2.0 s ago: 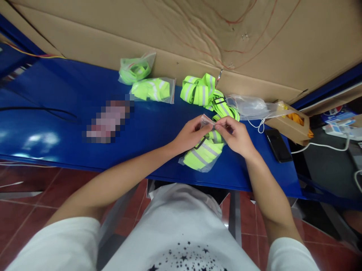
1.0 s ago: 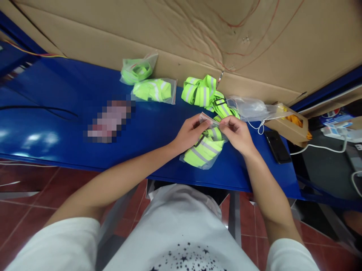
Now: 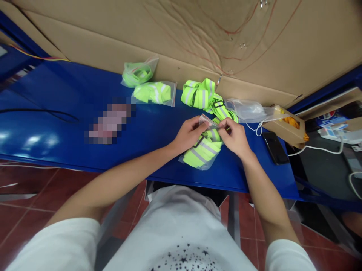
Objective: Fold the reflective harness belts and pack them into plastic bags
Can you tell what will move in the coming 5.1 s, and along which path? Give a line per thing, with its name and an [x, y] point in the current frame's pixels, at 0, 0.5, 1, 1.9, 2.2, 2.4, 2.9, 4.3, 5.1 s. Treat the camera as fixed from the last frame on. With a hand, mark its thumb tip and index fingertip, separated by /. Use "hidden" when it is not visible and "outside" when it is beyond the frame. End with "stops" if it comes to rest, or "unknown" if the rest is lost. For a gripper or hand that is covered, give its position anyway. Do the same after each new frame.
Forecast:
clear plastic bag with folded reflective harness: [204, 147] [201, 133] [202, 133] [169, 77] [171, 78] [159, 82] stops
neon reflective harness belt with black buckle: [223, 110] [223, 110] [223, 110] [224, 114] [222, 116] [220, 114] [214, 126] [211, 122] [223, 116]
left hand: [212, 122]/[211, 127] [194, 97]/[197, 108] [207, 110]/[209, 113] [179, 94]/[160, 59] [183, 105]/[181, 84] [187, 108]/[189, 89] [186, 107]/[189, 94] [200, 124]/[207, 116] [210, 139]/[210, 137]
right hand: [221, 130]/[219, 129] [223, 118]/[222, 123] [227, 115]/[225, 121] [229, 116]/[228, 113] [222, 120]/[226, 112] [213, 128]/[223, 112] [219, 144]/[216, 127] [214, 135]/[218, 124] [231, 115]/[231, 108]

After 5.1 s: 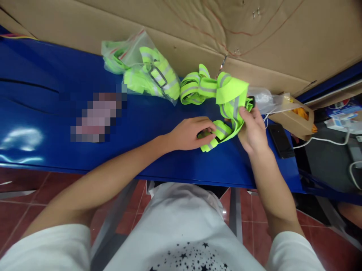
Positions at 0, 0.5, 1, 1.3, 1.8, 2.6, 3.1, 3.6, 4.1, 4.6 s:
neon reflective harness belt with black buckle: [229, 109] [236, 110] [231, 110] [220, 116] [203, 146] [205, 157] [207, 154] [211, 156] [211, 153] [226, 170]
left hand: [214, 135]/[214, 133] [213, 157]/[228, 134] [196, 124]/[201, 116] [182, 115]/[192, 103] [192, 125]/[203, 107] [198, 129]/[204, 122] [204, 100]/[215, 113] [215, 135]/[221, 118] [210, 115]/[220, 114] [223, 164]/[232, 157]
right hand: [240, 108]/[239, 99] [244, 110]/[241, 109] [249, 110]/[244, 99] [288, 102]/[284, 84] [211, 144]/[215, 116] [204, 151]/[199, 126] [212, 136]/[208, 122] [228, 110]/[221, 111] [218, 126]/[229, 98] [231, 144]/[219, 115]

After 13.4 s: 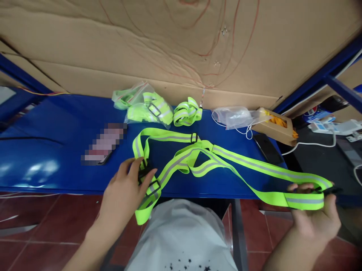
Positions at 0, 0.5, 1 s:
neon reflective harness belt with black buckle: [202, 153] [202, 156] [201, 171]
left hand: [152, 170]/[143, 158] [145, 174]/[134, 158] [87, 157]/[81, 137]
right hand: [326, 194]/[319, 176] [318, 192]/[327, 182] unknown

